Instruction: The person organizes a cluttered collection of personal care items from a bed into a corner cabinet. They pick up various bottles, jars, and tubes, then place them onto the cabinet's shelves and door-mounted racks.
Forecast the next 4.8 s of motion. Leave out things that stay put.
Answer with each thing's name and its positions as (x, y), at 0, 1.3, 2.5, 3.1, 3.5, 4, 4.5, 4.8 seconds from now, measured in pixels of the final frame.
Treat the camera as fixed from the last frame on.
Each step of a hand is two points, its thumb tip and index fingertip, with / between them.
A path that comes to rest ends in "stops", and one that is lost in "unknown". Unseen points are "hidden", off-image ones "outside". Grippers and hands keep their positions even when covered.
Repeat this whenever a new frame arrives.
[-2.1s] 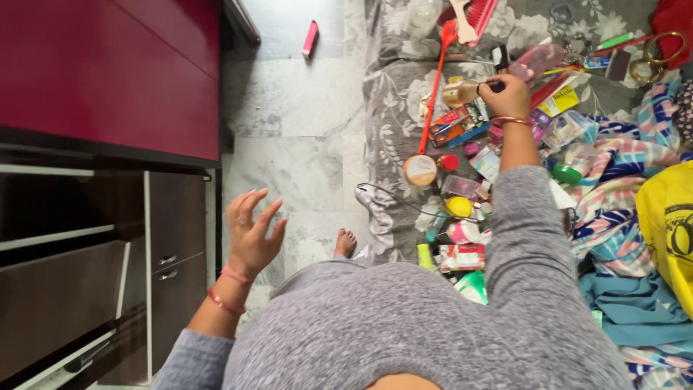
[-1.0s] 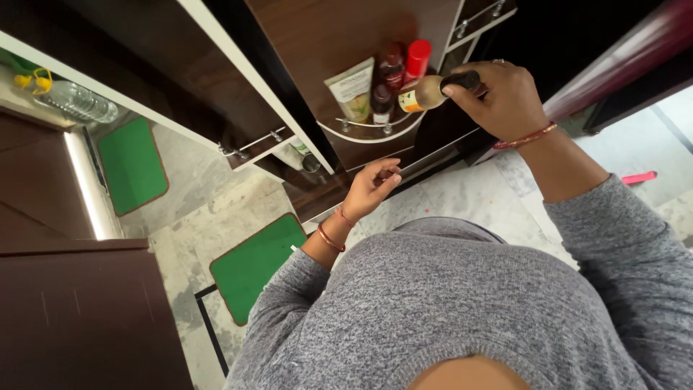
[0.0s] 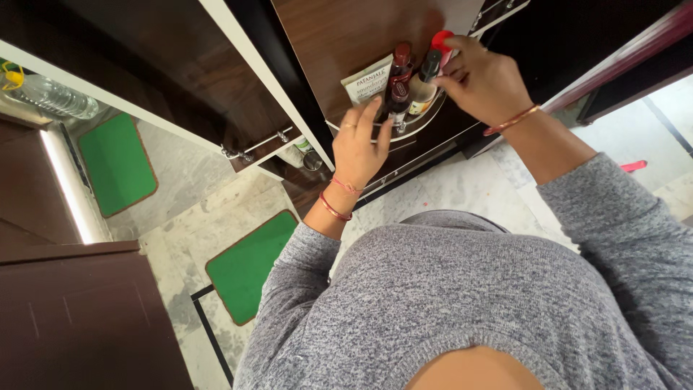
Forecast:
amber spray bottle with black cap: (424, 86) (421, 102) stops
left hand: (390, 120)/(376, 98) (363, 129)/(352, 113) (434, 42)/(435, 42) (614, 291)/(664, 269) outside outside outside outside
right hand: (439, 81)/(450, 47) (476, 89)/(481, 67) (585, 193)/(587, 174) (687, 229)/(618, 180) (691, 329)/outside outside outside outside

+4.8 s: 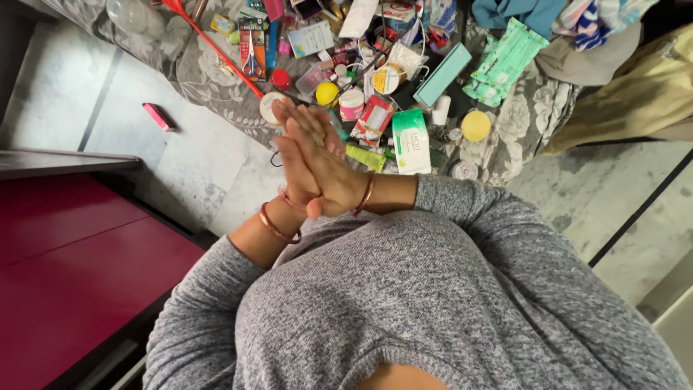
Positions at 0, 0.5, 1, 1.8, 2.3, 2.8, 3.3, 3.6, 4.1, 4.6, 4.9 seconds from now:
pale pink roll-on deodorant: hidden hidden hidden hidden hidden hidden (437, 4) (279, 139) outside outside outside
left hand: (270, 139)/(321, 111) (272, 126)/(302, 91) (263, 124)/(286, 88) (205, 150)/(245, 121) (203, 148)/(243, 119) (193, 167)/(229, 135) (180, 207)/(205, 172) (281, 173)/(255, 144) (158, 362)/(118, 363) outside outside
right hand: (310, 213)/(290, 118) (325, 198)/(301, 114) (316, 164)/(293, 79) outside (454, 30)/(457, 25) (413, 29)/(421, 28) (429, 5)/outside (302, 141)/(300, 110) (192, 335)/(169, 339) outside outside

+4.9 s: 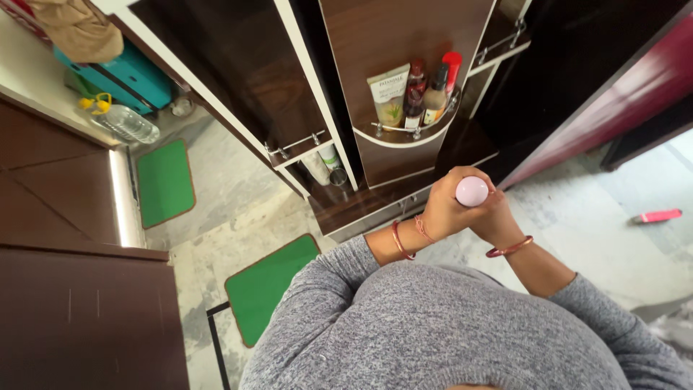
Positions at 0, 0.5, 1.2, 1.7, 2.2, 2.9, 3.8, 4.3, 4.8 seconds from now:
pale pink roll-on deodorant: (471, 193) (449, 177) (467, 151) (472, 144) (419, 108) (405, 110) (470, 122) hidden hidden
small dark brown bottle with white label: (413, 110) (413, 110) (413, 110) (415, 110) (364, 99) (347, 165) (550, 266) outside outside
left hand: (498, 203)/(486, 182) (463, 199)/(455, 145) (416, 105)/(414, 83) (410, 98)/(414, 87) (358, 101)/(356, 73) (342, 166)/(341, 145) (553, 269)/(581, 255) outside outside
right hand: (456, 206)/(459, 193) (452, 215)/(460, 191) (471, 171)/(489, 141) (476, 161)/(494, 132) (425, 120)/(430, 92) (416, 118)/(415, 95) (524, 279)/(559, 258) outside outside

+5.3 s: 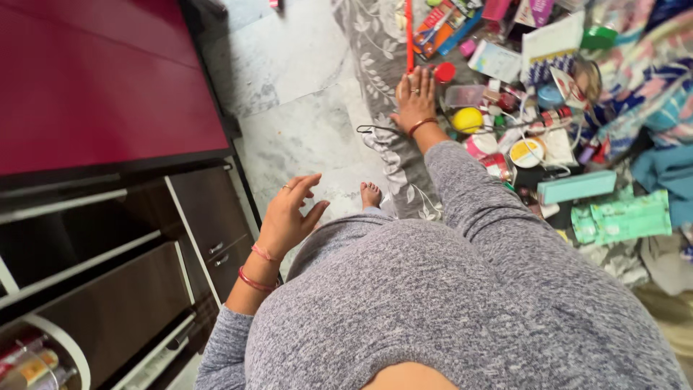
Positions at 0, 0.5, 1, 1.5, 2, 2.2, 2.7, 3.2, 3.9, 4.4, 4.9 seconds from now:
small dark brown bottle with white label: (512, 218) (534, 219) stops
round Pond's jar with white and gold lid: (415, 91) (355, 156) (350, 184) (188, 174) (87, 71) outside outside (74, 36) outside outside outside
left hand: (326, 204)/(319, 175) (321, 154)/(338, 145) (314, 152)/(361, 146) (129, 152)/(199, 131) (25, 69)/(94, 35) outside outside (55, 77)/(59, 29) outside outside outside
right hand: (392, 113)/(403, 73) (351, 176)/(358, 136) (389, 227)/(430, 187) (398, 229)/(432, 202) (398, 16)/outside outside outside (141, 80)/(82, 88) (73, 366)/(85, 356) outside outside

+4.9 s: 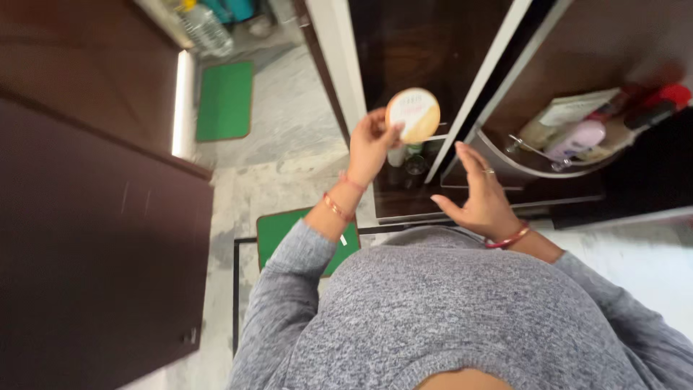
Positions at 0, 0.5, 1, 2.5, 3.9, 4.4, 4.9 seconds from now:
round Pond's jar with white and gold lid: (413, 116) (416, 102) outside outside hidden hidden hidden
left hand: (398, 124)/(392, 113) (396, 105)/(399, 98) (605, 195)/(620, 158) (621, 210)/(631, 183) outside outside outside
right hand: (436, 199)/(461, 147) (512, 204)/(534, 173) outside outside outside outside outside

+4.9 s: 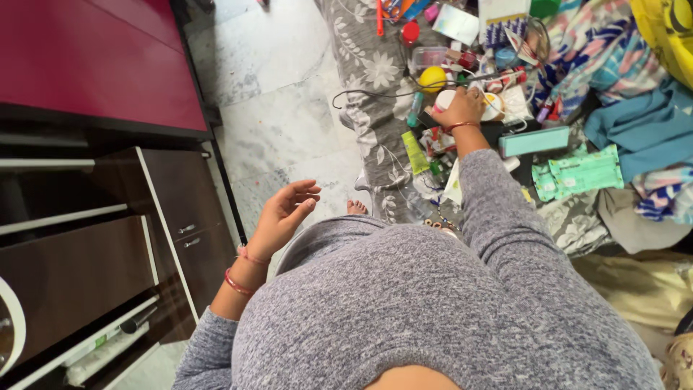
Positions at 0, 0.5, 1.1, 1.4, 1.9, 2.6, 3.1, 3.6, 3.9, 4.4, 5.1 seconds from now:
pink jar with white lid: (445, 104) (383, 217) (397, 193) (372, 185) (375, 174) (220, 215) outside outside outside outside outside
orange jar with white and yellow lid: (491, 106) (491, 106) (491, 106) (491, 106) (491, 106) (457, 111) (234, 199) (93, 361) outside outside outside
left hand: (311, 205)/(314, 184) (345, 169)/(367, 178) (361, 181)/(359, 168) (336, 183)/(354, 158) (345, 182)/(347, 150) (290, 212)/(258, 168) (47, 355)/(53, 288) outside outside outside outside
right hand: (428, 111)/(458, 92) (356, 238)/(358, 186) (367, 202)/(376, 163) (516, 155)/(511, 147) (479, 146)/(499, 129) (459, 111)/(465, 102) (240, 175)/(236, 170) (120, 347)/(90, 329) (100, 378)/(69, 359) (73, 381)/(28, 362) outside

